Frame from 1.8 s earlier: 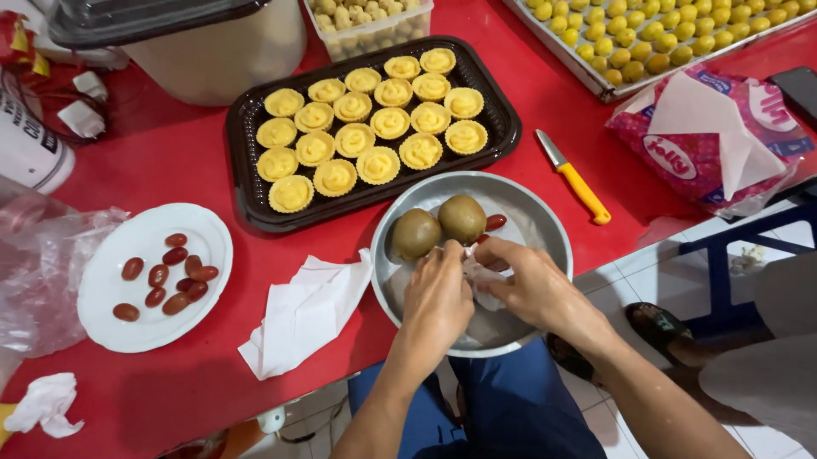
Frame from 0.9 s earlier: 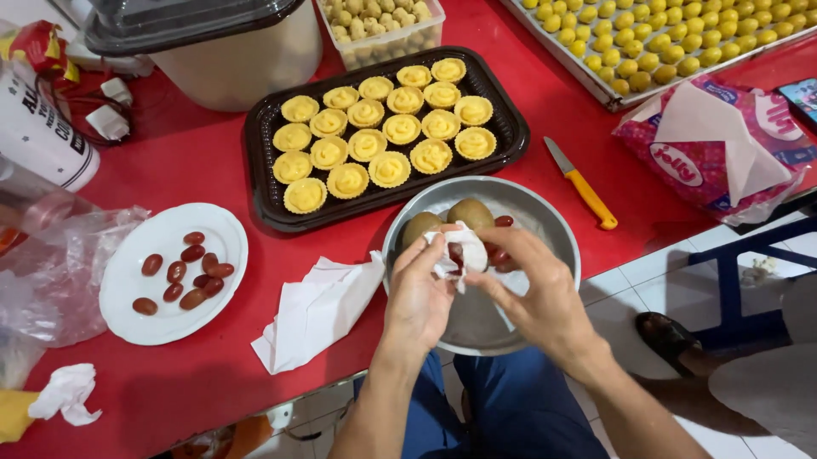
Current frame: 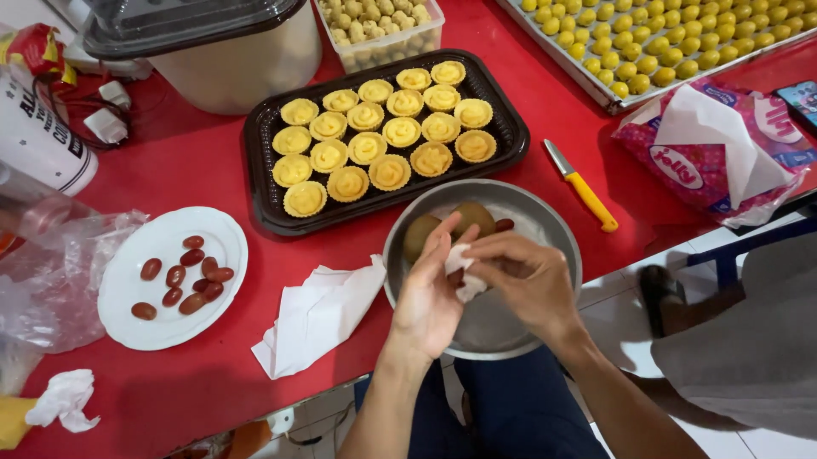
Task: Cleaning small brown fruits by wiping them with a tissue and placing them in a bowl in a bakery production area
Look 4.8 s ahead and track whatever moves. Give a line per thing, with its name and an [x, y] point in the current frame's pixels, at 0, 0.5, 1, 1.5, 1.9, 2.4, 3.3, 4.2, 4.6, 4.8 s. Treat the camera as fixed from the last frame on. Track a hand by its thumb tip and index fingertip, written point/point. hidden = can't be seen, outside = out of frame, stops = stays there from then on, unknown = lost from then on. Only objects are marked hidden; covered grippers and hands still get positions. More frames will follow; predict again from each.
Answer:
small crumpled white tissue: [465, 270] [484, 257] [483, 254] [458, 264] [429, 266] [468, 230] [510, 220] [489, 247] [446, 263] [446, 266]
few red grapes: [454, 277] [460, 261] [452, 271] [446, 281] [442, 274] [437, 265] hidden hidden hidden hidden
left hand: [445, 235]/[460, 219] [444, 252]/[457, 234] [446, 254]/[456, 231] [446, 262]/[457, 238] [431, 250]/[434, 231] [422, 247]/[435, 223] [223, 260]/[222, 238] [246, 240]/[236, 221] [416, 261]/[425, 244] [435, 259]/[450, 245]
right hand: [463, 267]/[465, 253] [479, 244]/[476, 232] [484, 251]/[484, 225] [464, 269]/[450, 258] [445, 281]/[430, 271] [474, 231]/[474, 208] [516, 222]/[512, 206] [501, 261]/[485, 235] [449, 291]/[442, 285] [461, 294]/[448, 292]

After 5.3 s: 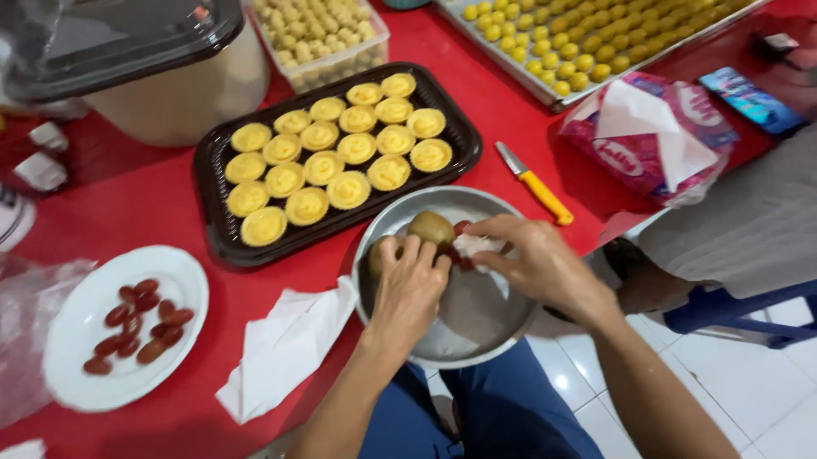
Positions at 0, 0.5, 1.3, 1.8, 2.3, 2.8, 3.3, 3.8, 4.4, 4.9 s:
small crumpled white tissue: [475, 246] [467, 245] [448, 268] [439, 269] [452, 266] [462, 258] [466, 268] [458, 264] [468, 251] [468, 253]
couple of red grapes: [452, 262] [464, 254] [460, 262] [458, 267] [461, 269] [447, 263] [443, 269] [440, 268] [441, 274] [159, 331]
left hand: [430, 296]/[439, 270] [454, 269]/[455, 250] [421, 276]/[421, 265] [429, 281]/[423, 253] [438, 270]/[440, 252] [453, 272]/[449, 254] [452, 276]/[439, 253] [452, 280]/[443, 252] [447, 272]/[445, 250] [258, 287]/[245, 273]
right hand: [471, 260]/[458, 232] [460, 259]/[448, 235] [459, 264]/[449, 244] [457, 286]/[452, 248] [462, 286]/[455, 251] [460, 287]/[456, 237] [460, 269]/[456, 247] [455, 271]/[449, 252] [468, 261]/[457, 239] [473, 255]/[464, 237]

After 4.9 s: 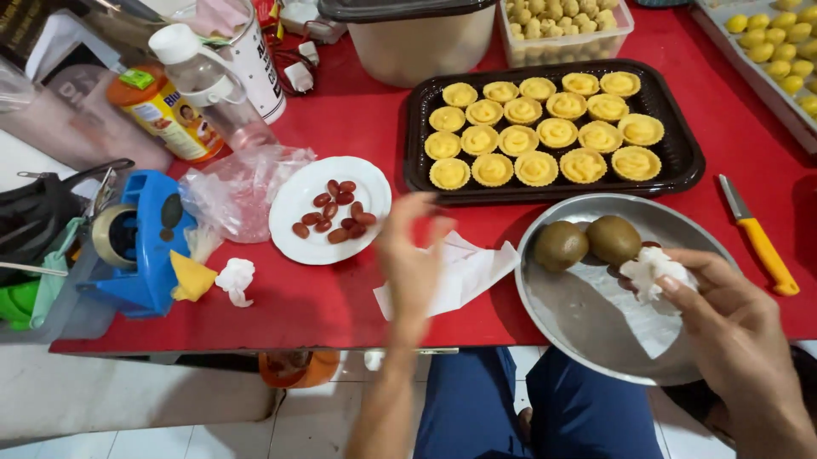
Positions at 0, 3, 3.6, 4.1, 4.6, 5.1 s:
large white tissue sheet: hidden outside outside [717, 365] [666, 287] [641, 298]
right hand: [663, 277]/[656, 256] outside outside [790, 287]/[747, 283] [709, 223]/[719, 183] [636, 278]/[641, 258]

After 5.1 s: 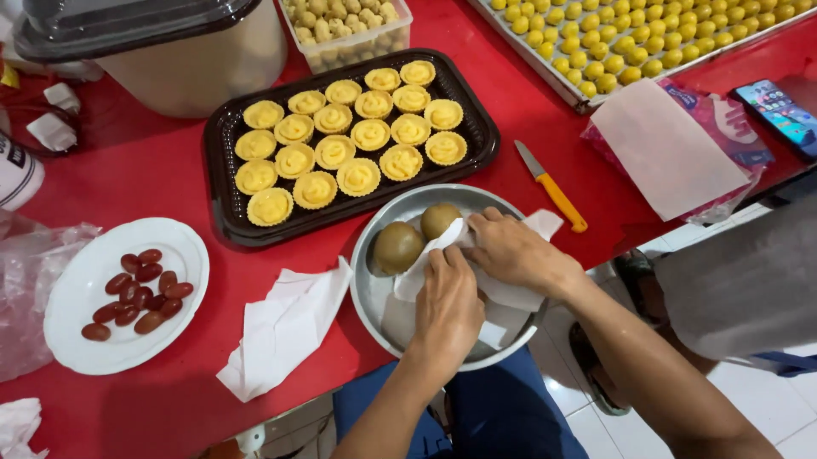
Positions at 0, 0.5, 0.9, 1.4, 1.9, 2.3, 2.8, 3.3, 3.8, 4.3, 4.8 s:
large white tissue sheet: [483, 270] [477, 287] [461, 272] [422, 275] [427, 268] [419, 263] [401, 269] [415, 273] [412, 277] [406, 263] [428, 270]
handful of red grapes: hidden hidden hidden hidden hidden hidden hidden hidden hidden [410, 278] [433, 278]
left hand: [468, 298]/[457, 264] [462, 270]/[449, 247] [429, 237]/[433, 240] [397, 240]/[413, 244] [401, 244]/[428, 245] [384, 241]/[417, 243] [379, 247]/[418, 230] [394, 256]/[416, 243] [391, 242]/[428, 232] [392, 249]/[407, 235] [399, 255]/[417, 238]
right hand: [472, 255]/[472, 234] [460, 260]/[470, 240] [442, 277]/[441, 235] [431, 289]/[433, 272] [427, 301]/[411, 289] [421, 308]/[409, 290] [432, 323]/[415, 312] [420, 301]/[425, 275] [441, 279]/[418, 279] [445, 276]/[435, 264] [457, 272]/[447, 262]

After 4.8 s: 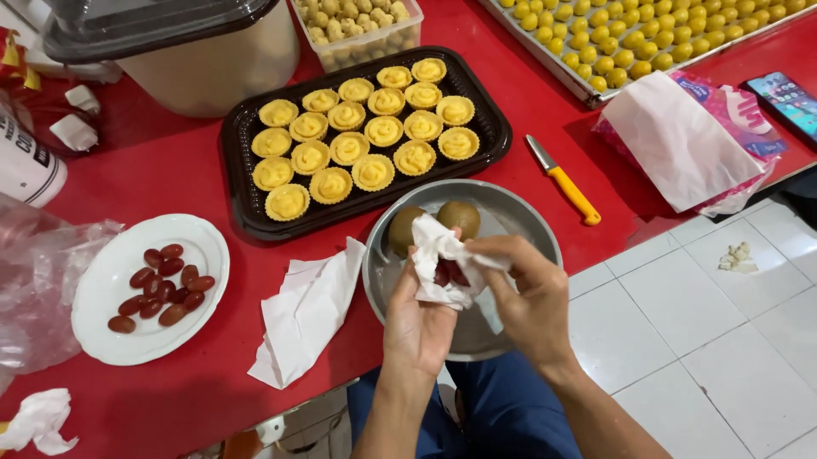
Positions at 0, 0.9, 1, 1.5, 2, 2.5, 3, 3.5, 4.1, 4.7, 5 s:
large white tissue sheet: [443, 264] [405, 276] [405, 277] [374, 285] [310, 307] [234, 329] [172, 340] [177, 359] [162, 345] [169, 356] [165, 356]
handful of red grapes: [447, 273] [416, 280] [417, 279] [389, 295] [318, 314] [234, 344] [195, 355] [190, 390] [193, 385] [198, 378] [181, 413]
left hand: [414, 250]/[431, 233] [387, 268]/[405, 240] [383, 271]/[401, 242] [350, 265]/[375, 245] [272, 304]/[296, 286] [206, 336]/[225, 315] [153, 361]/[156, 337] [153, 395]/[154, 370] [124, 390]/[166, 354] [133, 383]/[160, 349] [117, 410]/[161, 364]
right hand: [472, 265]/[463, 255] [437, 272]/[425, 264] [439, 264]/[425, 255] [379, 275]/[366, 274] [332, 281]/[309, 274] [231, 352]/[198, 349] [182, 385]/[136, 380] [208, 245]/[185, 232] [181, 403]/[151, 369] [178, 399]/[168, 370] [175, 431]/[166, 419]

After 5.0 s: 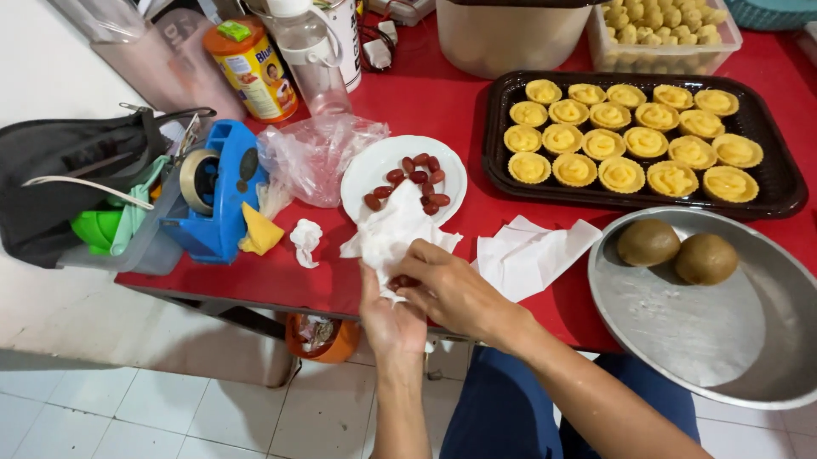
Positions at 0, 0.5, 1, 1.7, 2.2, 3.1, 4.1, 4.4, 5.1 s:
large white tissue sheet: [396, 237] [345, 276] [356, 289] [504, 283] outside [815, 262] [748, 286] [698, 269] [669, 273]
brown kiwi fruit: [706, 259] [706, 259] [706, 259] [706, 259] [707, 256] [719, 276] [718, 319] [699, 312] [745, 283]
handful of red grapes: [402, 282] [427, 200] [393, 195] [412, 192] stops
left hand: [356, 256]/[387, 242] [319, 290]/[318, 269] [313, 298]/[329, 266] [496, 282]/[482, 256] [705, 285]/[719, 232] [721, 316]/[747, 238] [709, 252]/[730, 251] [666, 266]/[689, 266] [670, 278]/[670, 254]
right hand: [396, 292]/[393, 279] [417, 202]/[422, 194] [394, 198]/[390, 182] [513, 292]/[507, 270] outside [808, 274]/[790, 260] [760, 296]/[742, 270] [754, 277]/[759, 246] [758, 308]/[780, 263]

